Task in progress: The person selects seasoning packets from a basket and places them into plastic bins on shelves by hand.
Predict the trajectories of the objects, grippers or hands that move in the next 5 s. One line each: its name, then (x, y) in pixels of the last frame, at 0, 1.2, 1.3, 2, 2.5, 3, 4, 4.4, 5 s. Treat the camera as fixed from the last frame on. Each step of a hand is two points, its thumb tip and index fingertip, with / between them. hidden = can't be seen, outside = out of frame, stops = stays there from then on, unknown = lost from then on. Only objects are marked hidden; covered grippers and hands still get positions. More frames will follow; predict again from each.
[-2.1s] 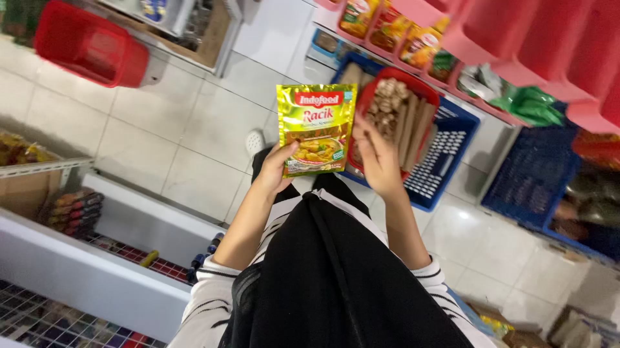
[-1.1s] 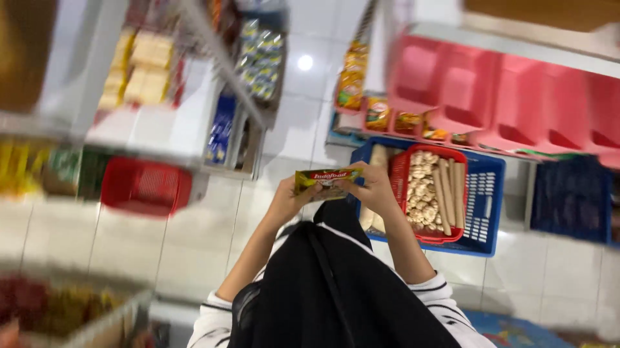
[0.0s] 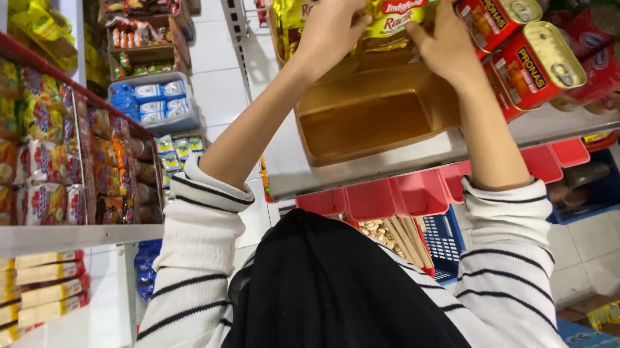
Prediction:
left hand: (369, 20)/(361, 13) (327, 286)/(337, 282) (322, 304)/(334, 299) outside outside outside outside outside outside
right hand: (413, 28)/(430, 5) (370, 313)/(385, 305) (371, 334)/(387, 327) outside outside outside outside outside outside

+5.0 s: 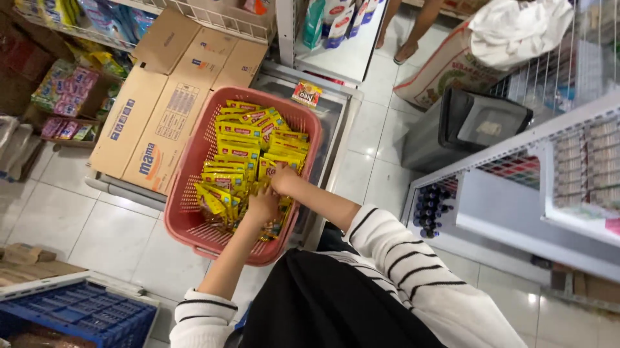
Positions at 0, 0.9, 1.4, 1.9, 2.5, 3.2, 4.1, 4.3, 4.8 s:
yellow-green Racik seasoning packet: hidden hidden (274, 183) (267, 183) (293, 196) (278, 339) outside outside outside
left hand: (281, 213)/(278, 191) (275, 184)/(271, 159) (274, 174)/(269, 148) (269, 179)/(268, 168) (283, 209)/(284, 199) (261, 343)/(286, 319) outside outside outside
right hand: (275, 191)/(277, 182) (274, 166)/(272, 155) (279, 164)/(278, 147) (277, 157)/(273, 146) (315, 208)/(309, 197) outside outside outside outside

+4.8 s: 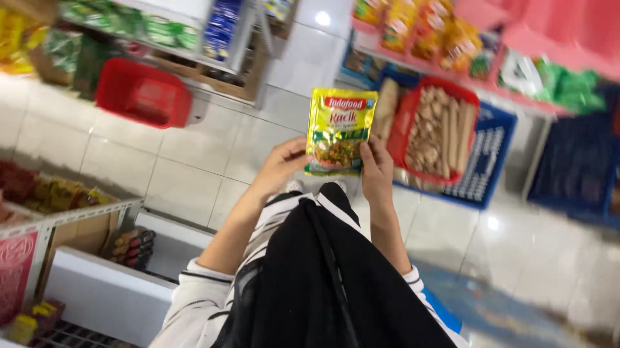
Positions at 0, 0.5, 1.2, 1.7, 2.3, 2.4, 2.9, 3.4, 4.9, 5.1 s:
yellow-green Racik seasoning packet: (340, 132) (325, 85) outside outside outside outside outside outside stops
left hand: (310, 160)/(318, 147) (316, 111)/(317, 101) (267, 16)/(283, 8) outside outside outside outside outside outside (344, 82)/(370, 81)
right hand: (363, 146)/(359, 132) (340, 103)/(342, 87) (322, 19)/(322, 12) (357, 9)/outside outside outside outside outside (377, 63)/(399, 57) (362, 135)/(379, 133)

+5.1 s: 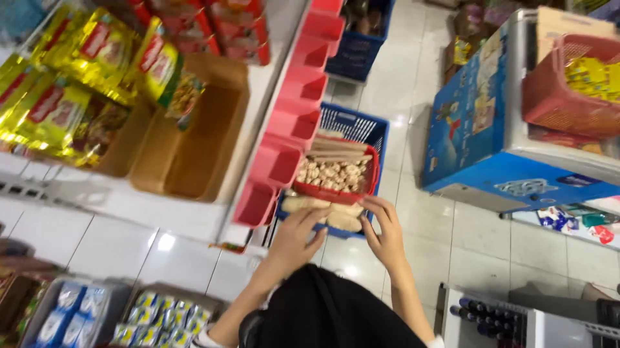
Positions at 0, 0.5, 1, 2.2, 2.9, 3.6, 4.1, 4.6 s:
yellow-green Racik seasoning packet: hidden hidden hidden hidden (590, 109) (587, 93) (610, 113) (527, 173)
left hand: (324, 231)/(327, 210) (418, 249)/(421, 230) (450, 239)/(453, 219) (534, 147)/(531, 133) (581, 107)/(579, 98) (579, 99)/(576, 82) (588, 116)/(587, 123) (499, 181)/(514, 174)
right hand: (361, 216)/(362, 202) (464, 255)/(467, 244) (486, 249)/(489, 239) (598, 133)/(601, 122) (565, 106)/(561, 104) (582, 99)/(574, 94) (600, 94)/(610, 73) (518, 164)/(512, 139)

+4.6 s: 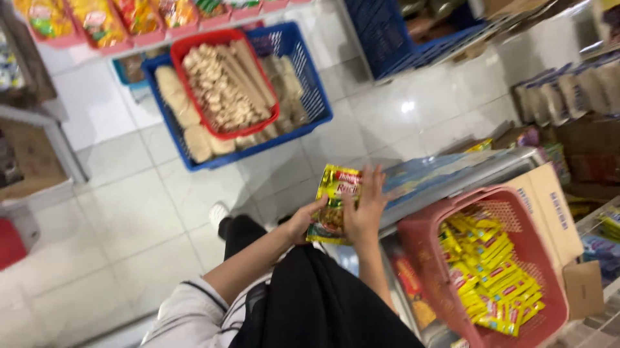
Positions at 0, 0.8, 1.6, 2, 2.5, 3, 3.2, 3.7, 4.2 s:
yellow-green Racik seasoning packet: (337, 203) (130, 147) outside outside outside outside outside outside outside
left hand: (324, 193)/(346, 206) (156, 171)/(166, 163) (52, 81)/(54, 68) outside outside outside outside outside (53, 92)/(69, 92)
right hand: (343, 190)/(366, 165) (192, 168)/(194, 154) (59, 62)/(69, 26) (37, 23)/outside outside outside outside outside (123, 115)/(128, 106)

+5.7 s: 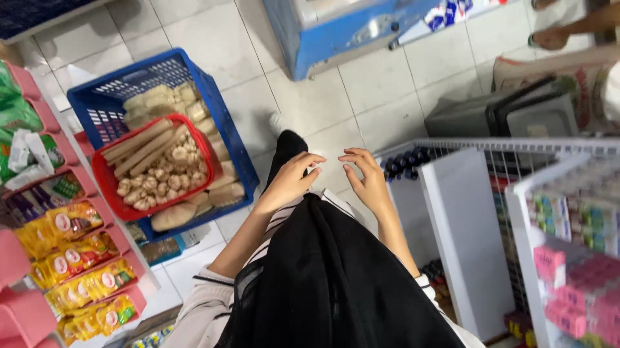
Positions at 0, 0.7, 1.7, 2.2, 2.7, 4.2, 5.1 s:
yellow-green Racik seasoning packet: hidden outside outside outside (309, 163) (163, 296) outside
left hand: (321, 169)/(325, 159) outside outside (365, 18)/(363, 2) (310, 171)/(313, 151) (182, 296)/(175, 295) outside
right hand: (346, 166)/(342, 157) outside outside outside (334, 175)/(309, 173) (186, 264)/(180, 264) outside

